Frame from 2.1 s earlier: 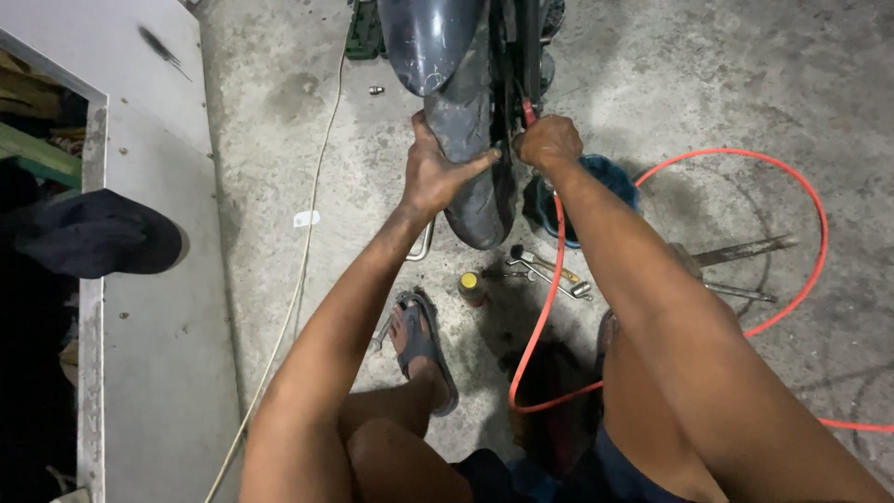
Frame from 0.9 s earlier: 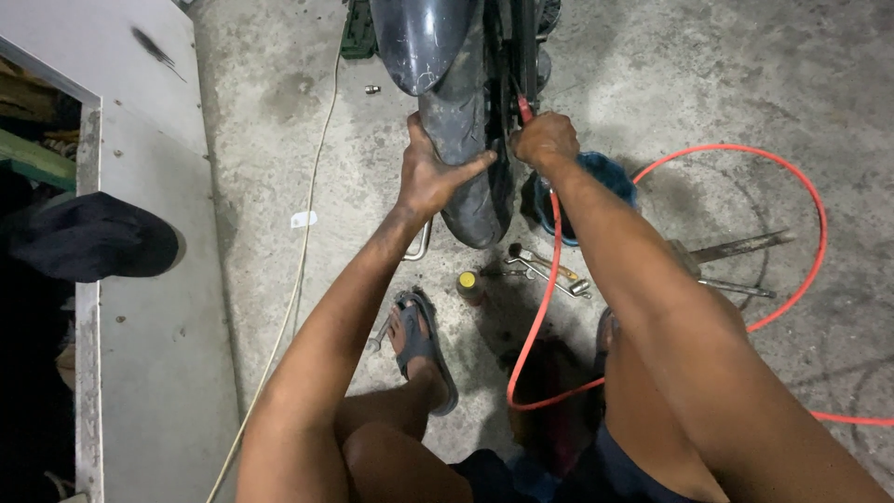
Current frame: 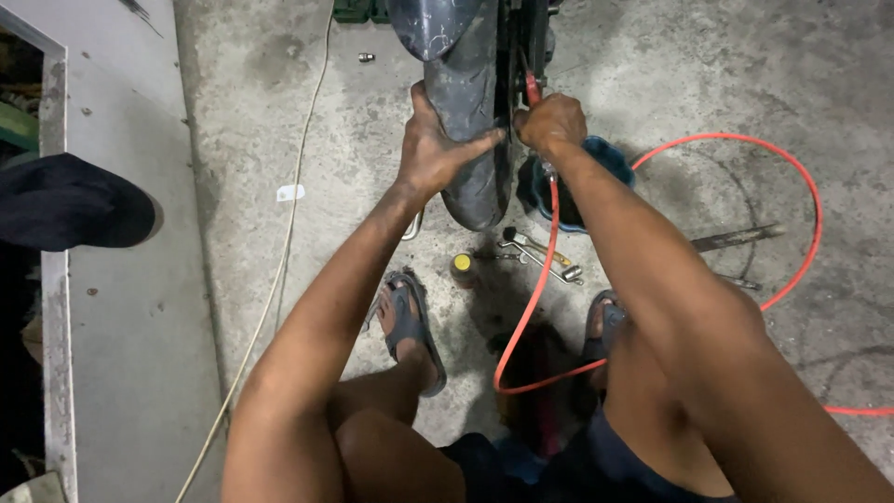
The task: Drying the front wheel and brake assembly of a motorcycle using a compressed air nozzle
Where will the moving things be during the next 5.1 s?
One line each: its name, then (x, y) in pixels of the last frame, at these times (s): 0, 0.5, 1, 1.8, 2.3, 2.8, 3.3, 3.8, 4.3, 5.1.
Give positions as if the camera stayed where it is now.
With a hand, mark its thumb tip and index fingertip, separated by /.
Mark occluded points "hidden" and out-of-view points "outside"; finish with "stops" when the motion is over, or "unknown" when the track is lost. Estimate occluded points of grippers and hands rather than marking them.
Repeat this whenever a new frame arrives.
red air blow gun with orange hose: (532, 91) (531, 83) (532, 79) (550, 100) (542, 113) (545, 107) (547, 108) (537, 118) (550, 95) (551, 83)
motorcycle front wheel with brake disc: (472, 112) (471, 106) (471, 104) (474, 98) (490, 96) (489, 95) (488, 95) (488, 100) (487, 93) (482, 89)
left hand: (501, 133)/(439, 86) (500, 135)/(438, 87) (509, 134)/(436, 53) (505, 96)/(440, 50) (505, 105)/(435, 59) (503, 105)/(419, 50) (504, 108)/(424, 56) (491, 114)/(422, 56) (500, 103)/(427, 51) (501, 105)/(421, 54)
right hand: (515, 114)/(532, 123) (526, 113)/(534, 113) (521, 113)/(532, 113) (539, 141)/(563, 132) (537, 142)/(558, 149) (543, 146)/(556, 146) (538, 150)/(555, 151) (536, 148)/(556, 146) (544, 131)/(566, 125) (548, 123)/(558, 120)

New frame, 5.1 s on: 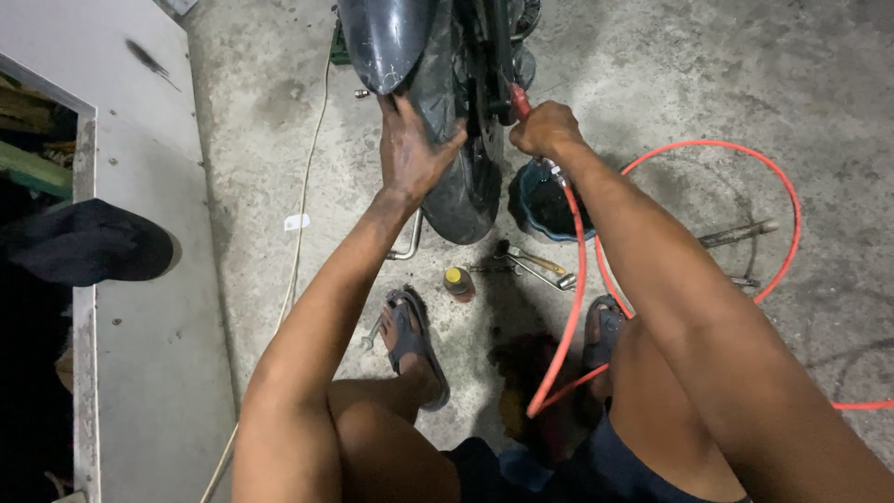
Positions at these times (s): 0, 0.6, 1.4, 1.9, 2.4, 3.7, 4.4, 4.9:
red air blow gun with orange hose: (520, 103) (545, 97) (551, 100) (553, 95) (556, 92) (532, 138) (540, 121) (550, 114)
left hand: (470, 128)/(397, 89) (444, 121)/(390, 85) (440, 124)/(373, 88) (442, 126)/(371, 94) (441, 128)/(376, 96) (443, 122)/(375, 83) (440, 121)/(365, 84) (438, 125)/(376, 88)
right hand: (520, 140)/(531, 137) (529, 129)/(546, 137) (544, 134)/(572, 123) (550, 132)/(574, 123) (556, 132)/(575, 123) (548, 171)/(561, 156) (548, 157)/(570, 139) (553, 153)/(580, 141)

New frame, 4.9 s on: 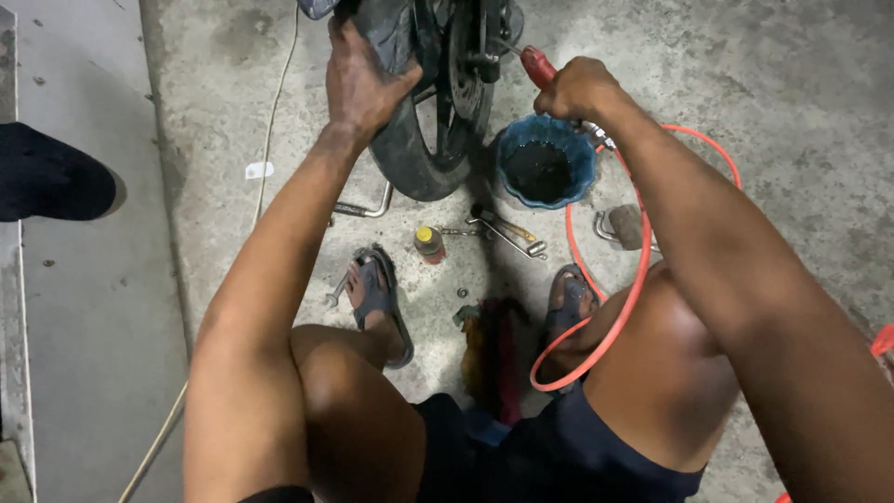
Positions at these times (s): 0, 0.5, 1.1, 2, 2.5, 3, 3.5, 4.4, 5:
red air blow gun with orange hose: (539, 68) (537, 72) (529, 81) (539, 61) (538, 64) (539, 49) (551, 58) (540, 63) (529, 81)
motorcycle front wheel with brake disc: (433, 67) (433, 69) (433, 68) (422, 60) (425, 56) (423, 61) (428, 49) (427, 51) (428, 40)
left hand: (422, 67)/(356, 15) (429, 69)/(353, 19) (428, 65)/(353, 10) (409, 47)/(413, 41) (460, 104)/(481, 70) (459, 104)/(464, 54) (438, 115)/(468, 58) (471, 111)/(451, 54) (459, 92)/(438, 60)
right hand: (539, 111)/(567, 101) (544, 113)/(568, 101) (523, 119)/(542, 125) (548, 95)/(570, 96) (551, 101)/(567, 100) (552, 88)/(565, 83) (560, 94)/(580, 96) (543, 101)/(570, 96) (542, 122)/(563, 114)

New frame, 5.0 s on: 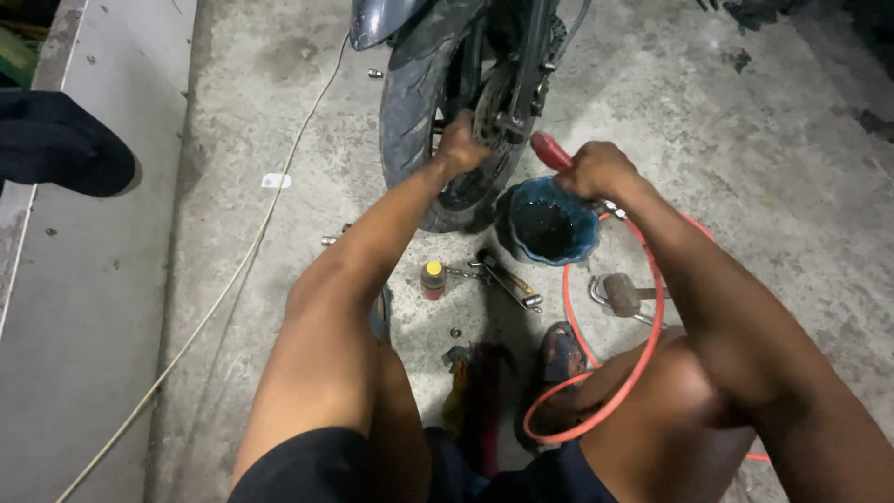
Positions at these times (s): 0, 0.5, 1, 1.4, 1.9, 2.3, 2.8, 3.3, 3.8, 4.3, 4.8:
red air blow gun with orange hose: (552, 152) (562, 145) (552, 145) (558, 142) (567, 136) (568, 134) (548, 140) (542, 143) stops
left hand: (483, 150)/(469, 120) (503, 124)/(482, 98) (477, 141)/(473, 131) (486, 126)/(517, 77) (490, 162)/(497, 135) (488, 159)/(497, 117) (486, 146)/(494, 117) (492, 146)/(503, 115) (488, 156)/(496, 123) (487, 159)/(502, 128) (489, 163)/(502, 128)
right hand: (559, 188)/(577, 185) (564, 178)/(586, 170) (552, 176)/(577, 172) (563, 174)/(581, 170) (572, 168)/(590, 165) (574, 163)/(590, 164) (554, 167)/(569, 164) (553, 174)/(565, 170) (549, 172)/(564, 168) stops

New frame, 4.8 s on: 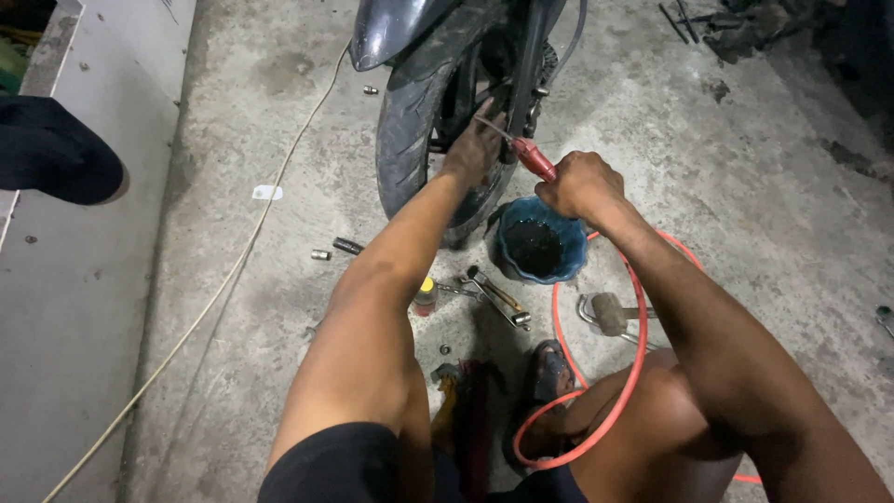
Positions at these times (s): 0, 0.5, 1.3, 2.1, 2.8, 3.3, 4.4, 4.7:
red air blow gun with orange hose: (535, 159) (568, 153) (562, 154) (578, 154) (573, 152) (563, 156) (593, 120) (585, 123)
left hand: (486, 181)/(498, 146) (493, 187)/(499, 138) (490, 166)/(498, 125) (492, 179)/(489, 119) stops
right hand: (542, 188)/(557, 190) (575, 185)/(591, 181) (566, 186)/(587, 178) (586, 186)/(596, 187) (576, 178)/(597, 187) (567, 189)/(584, 194) (569, 139)/(585, 166) (566, 150)/(581, 170)

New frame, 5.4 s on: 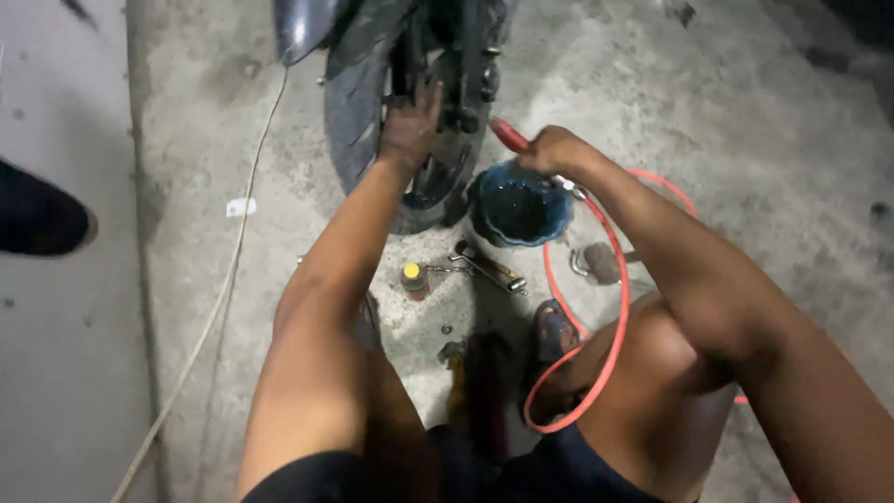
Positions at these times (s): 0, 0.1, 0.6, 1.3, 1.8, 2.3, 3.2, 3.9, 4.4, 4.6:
red air blow gun with orange hose: (510, 137) (504, 136) (488, 134) (495, 135) (498, 135) (505, 114) (511, 113) (533, 99) stops
left hand: (449, 134)/(439, 84) (425, 124)/(434, 87) (424, 144)/(446, 104) (423, 151)/(447, 106) (425, 160)/(448, 106) (444, 134)/(450, 94) (425, 154)/(439, 93) (426, 148)/(439, 94) (426, 158)/(439, 98) (426, 149)/(439, 96)
right hand: (514, 162)/(543, 168) (505, 165)/(532, 167) (496, 160)/(513, 163) (499, 161)/(519, 164) (500, 162)/(517, 167) (501, 143)/(528, 139) (513, 146)/(535, 142) (531, 132)/(556, 132) stops

